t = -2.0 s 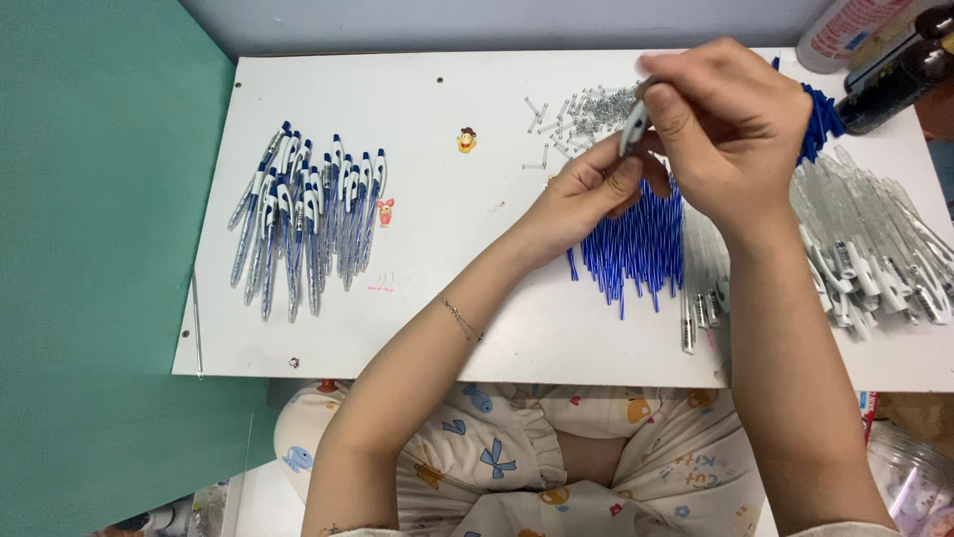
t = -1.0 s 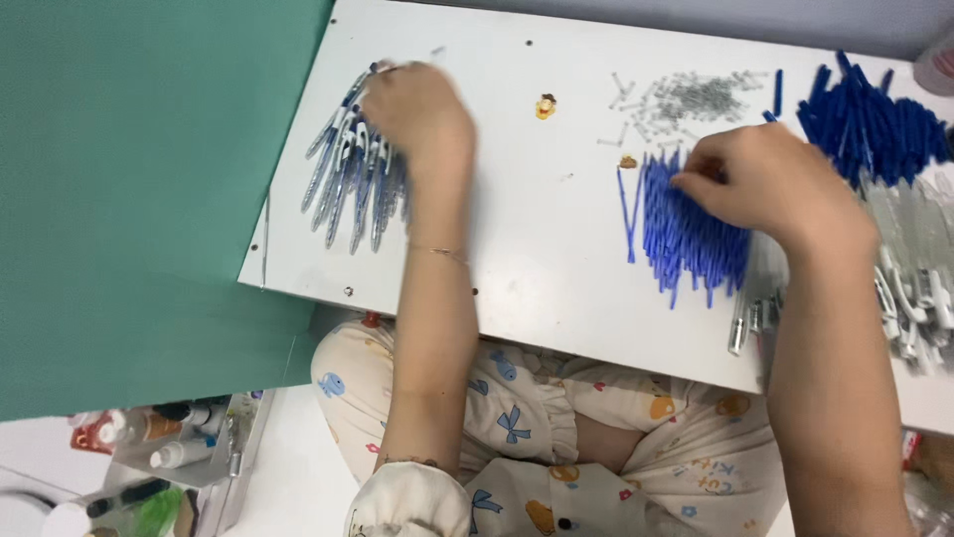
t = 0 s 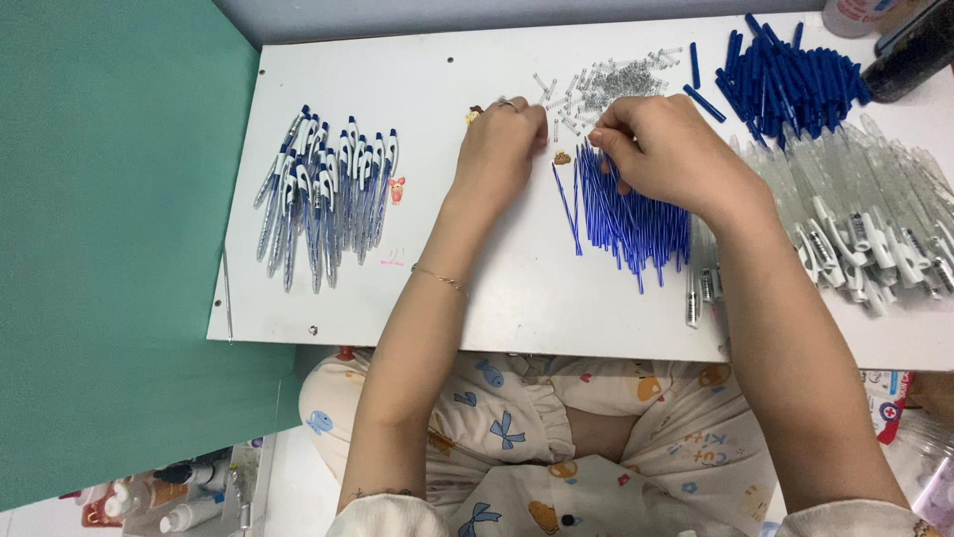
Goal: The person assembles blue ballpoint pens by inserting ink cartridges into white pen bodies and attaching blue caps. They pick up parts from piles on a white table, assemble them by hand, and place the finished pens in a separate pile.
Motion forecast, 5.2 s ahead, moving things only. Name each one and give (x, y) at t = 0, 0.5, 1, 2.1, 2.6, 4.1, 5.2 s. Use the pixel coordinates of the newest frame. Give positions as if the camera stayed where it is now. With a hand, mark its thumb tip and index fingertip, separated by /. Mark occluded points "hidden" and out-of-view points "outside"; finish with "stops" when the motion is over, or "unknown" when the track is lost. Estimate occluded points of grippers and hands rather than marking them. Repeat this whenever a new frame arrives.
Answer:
clear pen body with white clip: hidden hidden hidden (706, 234) (702, 73) (554, 97) (599, 86)
dark blue pen cap plunger: (704, 103) (704, 103) (704, 103) (704, 103) (704, 103) (704, 103) (672, 110)
thin blue ink cartridge: (604, 155) (577, 126) (592, 129) (581, 101) (632, 138) hidden hidden
small metal spring: (543, 110) (561, 92) (580, 90) (582, 83) (642, 123) hidden hidden
left hand: (527, 138)/(537, 138) (551, 76)/(556, 75) (575, 88)/(576, 99) (583, 102)/(582, 110) (626, 143)/(631, 152) (590, 94)/(610, 65) (594, 100)/(633, 71)
right hand: (599, 134)/(602, 155) (579, 130)/(574, 130) (585, 104)/(610, 68) (710, 224)/(733, 224) (743, 37)/(734, 38) (607, 121)/(594, 126) (687, 126)/(682, 117)

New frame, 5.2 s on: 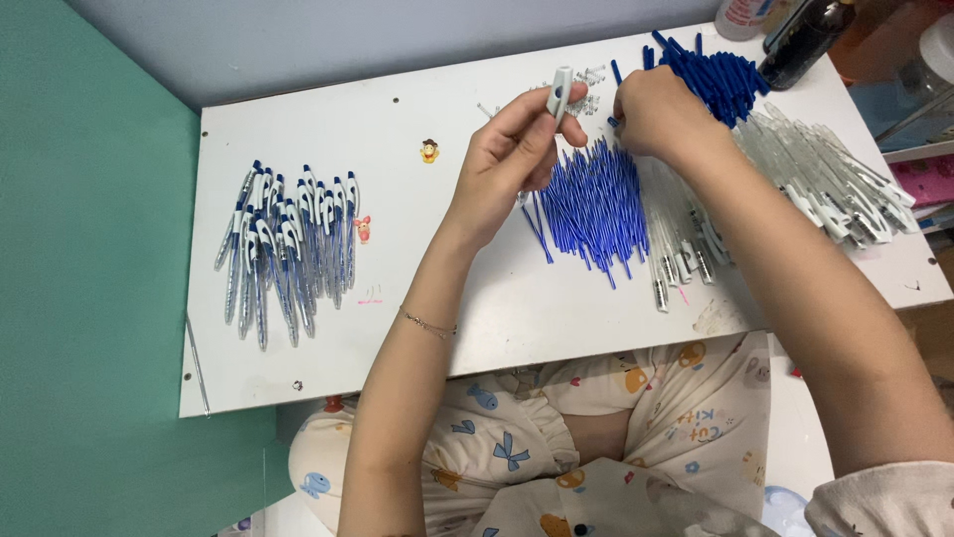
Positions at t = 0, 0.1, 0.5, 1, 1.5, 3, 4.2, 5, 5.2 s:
clear pen body with white clip: (556, 107) (562, 112) (574, 124) (582, 126) (580, 124) (583, 126) (594, 113) (441, 85) (310, 142)
dark blue pen cap plunger: (614, 121) (618, 114) (652, 37) (622, 63) (624, 75) (580, 88) (612, 69) hidden hidden
left hand: (554, 120)/(583, 90) (561, 133)/(588, 98) (566, 143)/(597, 106) (570, 147)/(603, 112) (568, 144)/(603, 109) (577, 145)/(608, 126) (583, 138)/(615, 105) (460, 99)/(444, 80) (345, 176)/(308, 142)
right hand: (629, 133)/(622, 125) (628, 118)/(619, 106) (668, 32)/outside (632, 57)/(651, 12) (644, 59)/(651, 48) (584, 79)/(575, 56) (620, 42)/(621, 38) (632, 95)/(622, 92) (590, 211)/(600, 194)

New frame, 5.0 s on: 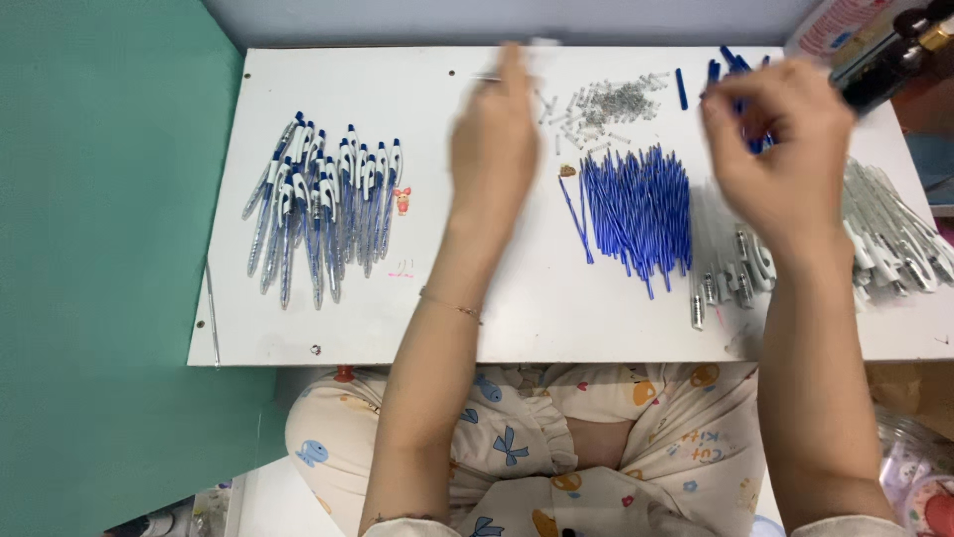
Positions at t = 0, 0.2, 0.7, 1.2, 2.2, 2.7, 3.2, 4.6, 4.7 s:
clear pen body with white clip: (514, 63) (361, 99) (298, 139) hidden hidden hidden hidden hidden hidden
clear pen body with white clip: hidden hidden hidden hidden hidden (707, 286) (721, 311) (687, 153) (689, 138)
thin blue ink cartridge: hidden hidden hidden (665, 213) (673, 205) (778, 201) (842, 282) (735, 142) (731, 115)
left hand: (532, 80)/(518, 58) (390, 141)/(360, 100) (368, 179)/(325, 136) (556, 166)/(556, 145) (575, 134)/(611, 136) (682, 221)/(706, 219) (716, 291)/(726, 304) (654, 156)/(695, 136) (666, 147)/(698, 120)
right hand: (715, 104)/(704, 100) (639, 216)/(649, 201) (641, 216)/(653, 219) (647, 208)/(651, 216) (647, 195)/(643, 199) (775, 216)/(775, 213) (841, 293)/(838, 296) (760, 117)/(764, 122) (761, 76)/(755, 86)

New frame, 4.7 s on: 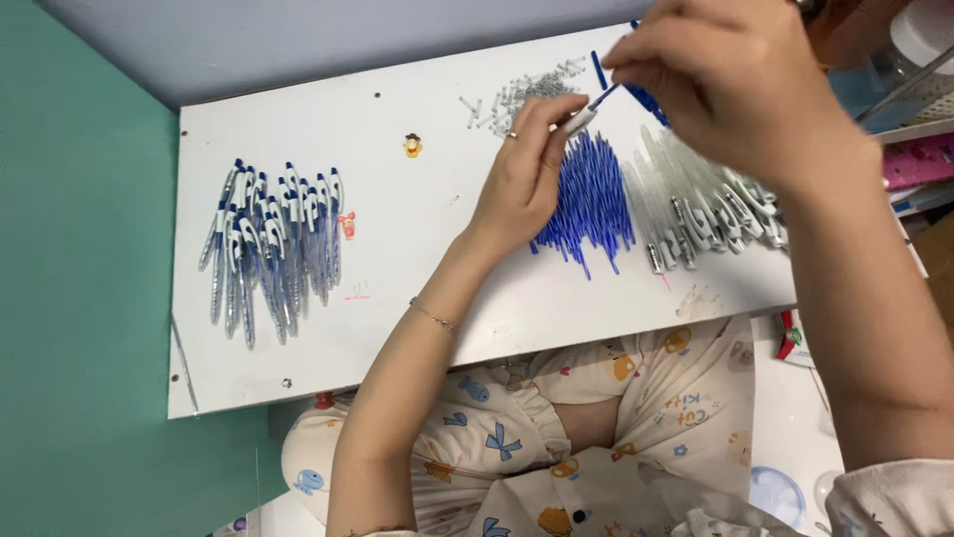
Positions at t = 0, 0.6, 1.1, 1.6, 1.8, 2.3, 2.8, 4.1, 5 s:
clear pen body with white clip: (577, 122) (564, 108) (527, 105) (523, 111) (510, 109) (515, 105) (526, 115) (560, 141) (570, 148)
dark blue pen cap plunger: (598, 69) (599, 67) (601, 66) (593, 5) (553, 5) (557, 66) (570, 78) (584, 83) (574, 100)
left hand: (562, 134)/(584, 104) (550, 119)/(569, 86) (522, 100)/(533, 58) (525, 109)/(535, 59) (510, 101)/(523, 50) (510, 102)/(527, 58) (540, 121)/(548, 99) (566, 154)/(598, 132) (581, 165)/(597, 143)
right hand: (620, 55)/(618, 64) (584, 58)/(563, 33) (607, 81)/(626, 77) (618, 30)/(629, 30) (582, 26)/(566, 17) (598, 24)/(568, 36) (601, 38)/(573, 44) (599, 52)/(564, 45) (585, 66)/(571, 72)

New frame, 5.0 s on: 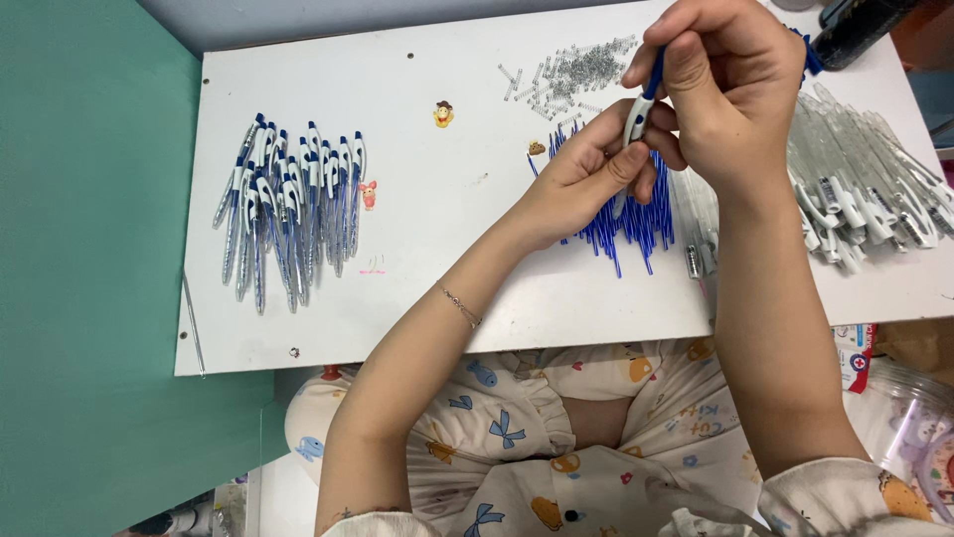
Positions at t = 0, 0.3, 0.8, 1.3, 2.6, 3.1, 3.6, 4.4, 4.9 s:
clear pen body with white clip: (635, 128) (638, 125) (642, 124) (639, 123) (641, 128) (648, 129) (649, 128) (629, 122) (649, 107)
dark blue pen cap plunger: (656, 72) (660, 70) (671, 69) (665, 67) (654, 89) (672, 85) (677, 82) hidden hidden
left hand: (644, 149)/(663, 126) (646, 144)/(671, 125) (652, 144)/(672, 138) (648, 141)/(672, 128) (651, 149)/(658, 74) (656, 149)/(685, 114) (657, 146)/(689, 122) (645, 136)/(668, 105) (647, 146)/(679, 87)
right hand: (677, 31)/(654, 39) (680, 34)/(659, 38) (695, 39)/(675, 32) (675, 41)/(657, 42) (666, 59)/(644, 58) (691, 60)/(658, 57) (702, 51)/(679, 48) (634, 75)/(626, 54) (698, 23)/(678, 14)

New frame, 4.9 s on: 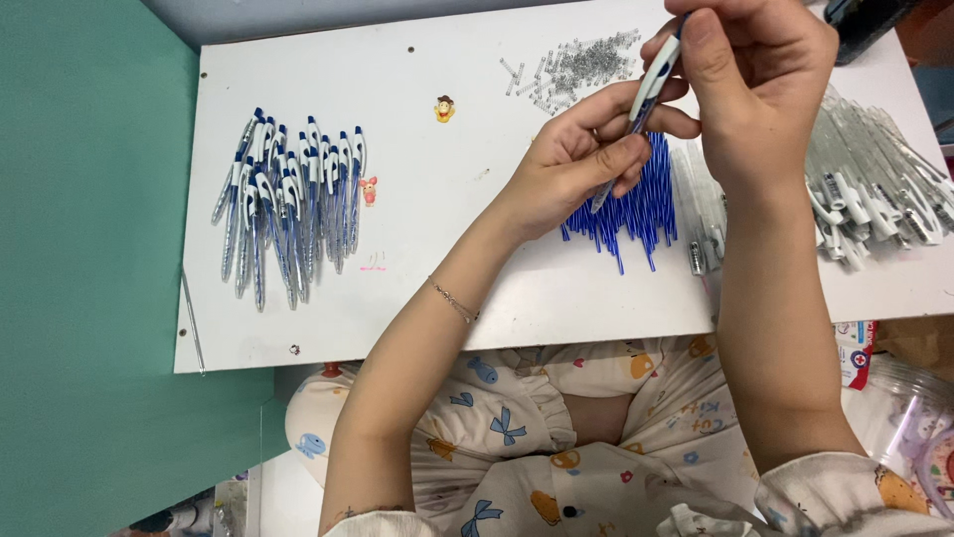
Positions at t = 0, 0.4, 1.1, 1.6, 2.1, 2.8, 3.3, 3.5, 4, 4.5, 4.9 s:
clear pen body with white clip: (645, 101) (643, 102) (636, 88) (252, 217) hidden hidden hidden hidden hidden hidden hidden
thin blue ink cartridge: hidden hidden hidden hidden hidden (601, 139) (582, 100) (589, 103) (606, 90) (622, 71) (626, 72)
small metal spring: hidden hidden hidden hidden hidden (523, 82) (553, 78) (576, 92) hidden hidden hidden
clear pen body with white clip: hidden hidden hidden hidden hidden hidden hidden hidden (725, 224) (710, 227) (750, 156)
left hand: (643, 141)/(677, 81) (643, 138)/(674, 80) (628, 122)/(644, 63) (278, 241)/(267, 209) (419, 154)/(417, 137) (506, 81)/(512, 82) (536, 82)/(550, 77) (542, 96)/(568, 90) (549, 82)/(574, 76) (568, 86)/(581, 81) (570, 89)/(585, 87)
right hand: (695, 16)/(675, 6) (691, 11)/(666, 17) (672, 20)/outside (583, 165)/(584, 161) (599, 190)/(635, 187) (606, 145)/(619, 163) (602, 115)/(598, 120) (602, 111)/(598, 117) (693, 107)/(706, 113) (701, 171)/(713, 163) (741, 91)/(755, 102)

